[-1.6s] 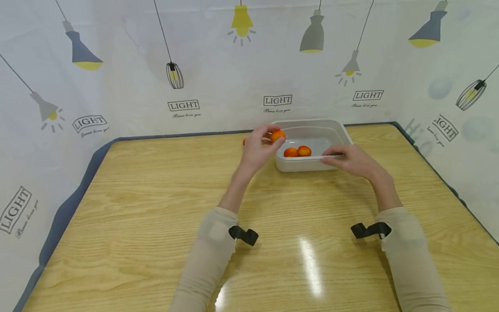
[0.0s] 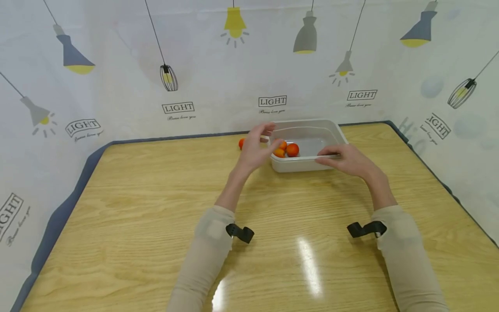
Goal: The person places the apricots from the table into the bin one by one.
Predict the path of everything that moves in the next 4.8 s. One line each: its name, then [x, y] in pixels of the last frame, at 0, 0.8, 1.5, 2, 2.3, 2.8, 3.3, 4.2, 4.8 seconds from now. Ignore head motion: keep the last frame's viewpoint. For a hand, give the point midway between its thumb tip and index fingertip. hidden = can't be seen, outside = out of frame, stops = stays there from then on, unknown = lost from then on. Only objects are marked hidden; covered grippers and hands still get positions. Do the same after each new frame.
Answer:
orange-red apricot: [242, 144] [242, 144] [242, 144] [242, 144] [246, 144] [246, 148] [244, 145] [248, 134] [266, 132]
left hand: [279, 134] [257, 128] [250, 137] [251, 141] [250, 144] [249, 147] [247, 144] [252, 132] [269, 130]

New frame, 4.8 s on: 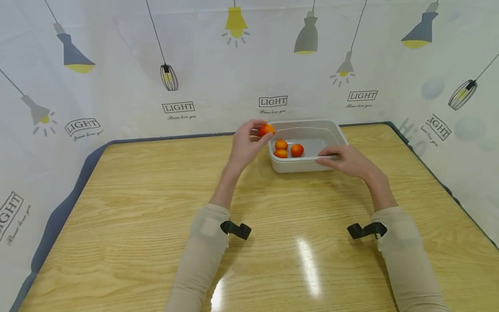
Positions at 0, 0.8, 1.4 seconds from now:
orange-red apricot: [267, 132] [288, 139] [295, 149]
left hand: [269, 130] [289, 141] [292, 143]

